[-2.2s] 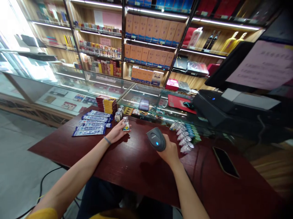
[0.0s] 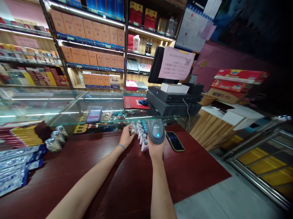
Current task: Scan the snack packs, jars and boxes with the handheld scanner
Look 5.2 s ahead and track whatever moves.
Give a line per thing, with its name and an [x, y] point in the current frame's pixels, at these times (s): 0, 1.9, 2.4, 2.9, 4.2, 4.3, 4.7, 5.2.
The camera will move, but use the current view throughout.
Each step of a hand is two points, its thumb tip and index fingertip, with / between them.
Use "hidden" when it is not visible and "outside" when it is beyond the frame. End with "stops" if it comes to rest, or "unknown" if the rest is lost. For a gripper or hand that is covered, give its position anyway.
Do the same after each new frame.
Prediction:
handheld barcode scanner: [156, 132] hidden [96, 166] [96, 166] [140, 133] [145, 131] [153, 130] [153, 130]
small clear candy jar: [53, 145] [51, 141] [71, 145] [71, 146] [117, 133] [122, 133] [134, 132] [135, 133]
left hand: [134, 134]/[132, 126] [55, 145]/[45, 135] [62, 148]/[67, 136] [62, 149]/[67, 137] [117, 136]/[112, 127] [123, 136]/[119, 127] [135, 137]/[133, 129] [135, 139]/[135, 130]

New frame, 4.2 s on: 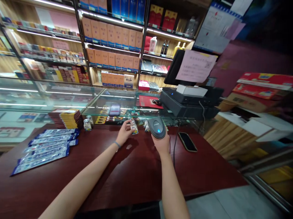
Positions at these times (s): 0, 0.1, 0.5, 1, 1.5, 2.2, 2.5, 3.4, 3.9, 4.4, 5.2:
handheld barcode scanner: [157, 128] [162, 128] [170, 127] [169, 128] [165, 126] [137, 132] [128, 135] [122, 141] [123, 140] [123, 138] hidden
small clear candy jar: [134, 127] [139, 127] [148, 128] stops
small clear candy jar: [87, 125] [87, 125] [87, 125] [87, 125] [87, 125] [86, 125] [86, 125] [101, 128] [97, 131] [101, 132] [142, 130]
left hand: [136, 129]/[131, 121] [141, 130]/[137, 122] [149, 133]/[149, 125] [150, 134]/[150, 127] [141, 130]/[139, 122] [95, 131]/[92, 125] [87, 129]/[81, 121] [95, 125]/[95, 120] [93, 127]/[97, 124] [97, 129]/[97, 126] [144, 132]/[142, 124]
right hand: [152, 132]/[158, 125] [156, 132]/[162, 124] [162, 130]/[168, 126] [162, 130]/[168, 127] [157, 130]/[163, 126] [132, 137]/[136, 131] [125, 140]/[129, 133] [124, 143]/[124, 136] unknown

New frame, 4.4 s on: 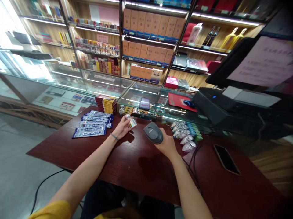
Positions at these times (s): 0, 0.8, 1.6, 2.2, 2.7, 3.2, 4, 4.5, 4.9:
handheld barcode scanner: [153, 134] hidden [223, 133] [201, 126] [165, 125] [152, 128] [154, 130] [147, 136] [145, 138]
small clear candy jar: [132, 122] [171, 130] [178, 136] stops
small clear candy jar: [121, 110] [121, 110] [121, 110] [121, 110] [121, 110] [121, 111] [126, 112] [128, 121] [129, 121]
left hand: [131, 119]/[129, 116] [174, 133]/[174, 124] [181, 141]/[185, 135] [161, 125]/[160, 117] [126, 115]/[121, 108] [124, 115]/[119, 106] [128, 113]/[126, 108] [126, 116]/[129, 115] [128, 117]/[130, 115]

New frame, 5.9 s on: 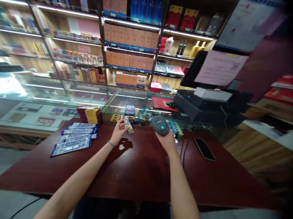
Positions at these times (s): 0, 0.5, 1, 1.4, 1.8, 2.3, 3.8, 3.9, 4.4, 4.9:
handheld barcode scanner: [160, 126] [182, 125] [191, 126] [195, 128] [190, 126] [160, 124] [128, 125] [129, 126] [137, 126] [129, 131]
small clear candy jar: [128, 126] [157, 135] [165, 141] [166, 142] [165, 140] stops
flat red and yellow box: [92, 109] [92, 109] [92, 109] [92, 109] [92, 109] [92, 109] [92, 109] [92, 111] [110, 117] [109, 119]
left hand: [129, 127]/[125, 120] [159, 139]/[156, 130] [167, 146]/[168, 139] [167, 146]/[168, 140] [164, 143]/[162, 131] [124, 126]/[121, 119] [91, 114]/[96, 110] [91, 114]/[95, 110] [108, 119]/[106, 118] [107, 122]/[105, 119]
right hand: [156, 131]/[159, 124] [174, 130]/[177, 127] [183, 130]/[185, 128] [186, 129]/[188, 129] [181, 128]/[183, 126] [153, 130]/[156, 127] [127, 131]/[128, 125] [129, 131]/[129, 124] [137, 131]/[137, 124] [130, 138]/[130, 131]

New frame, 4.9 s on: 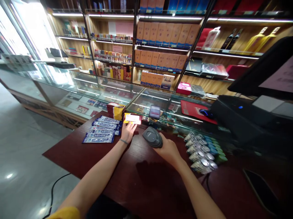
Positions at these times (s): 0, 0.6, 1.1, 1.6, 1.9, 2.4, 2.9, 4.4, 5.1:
handheld barcode scanner: [152, 137] [166, 129] [214, 127] [234, 137] [237, 139] [233, 138] [196, 127] [168, 127] [164, 130]
flat red and yellow box: [132, 119] [136, 119] [167, 127] [179, 139] stops
flat red and yellow box: [119, 107] [119, 107] [119, 107] [119, 107] [119, 107] [119, 107] [119, 107] [136, 108] [145, 117]
left hand: [130, 121]/[129, 118] [136, 122]/[133, 119] [164, 130]/[165, 127] [177, 141]/[180, 142] [179, 144]/[181, 142] [178, 142]/[182, 140] [150, 122]/[153, 115] [133, 110]/[130, 109] [142, 119]/[140, 118]
right hand: [153, 145]/[154, 137] [166, 138]/[169, 127] [207, 133]/[207, 131] [226, 145]/[234, 150] [229, 145]/[238, 151] [226, 146]/[233, 151] [192, 135]/[192, 127] [166, 135]/[170, 124] [165, 140]/[167, 129]

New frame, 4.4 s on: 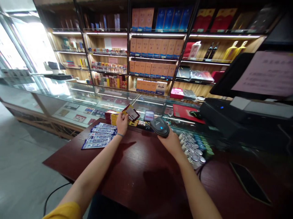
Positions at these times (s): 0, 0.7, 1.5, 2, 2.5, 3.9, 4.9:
handheld barcode scanner: [160, 128] [157, 131] [203, 130] [219, 137] [219, 136] [155, 130] [152, 132]
flat red and yellow box: [131, 113] [139, 121] [167, 129] [175, 139] [176, 138] [167, 136] [167, 136]
flat red and yellow box: [115, 114] [115, 114] [115, 114] [115, 114] [115, 114] [118, 114] [129, 123]
left hand: [128, 115]/[126, 114] [137, 123]/[135, 123] [165, 132]/[167, 129] [172, 142]/[175, 140] [172, 142]/[176, 141] [120, 119]/[120, 112] [126, 123]/[125, 122]
right hand: [158, 135]/[161, 126] [158, 140]/[159, 131] [200, 137]/[200, 134] [214, 144]/[219, 146] [214, 144]/[220, 147] [150, 138]/[151, 131] [150, 139]/[151, 130]

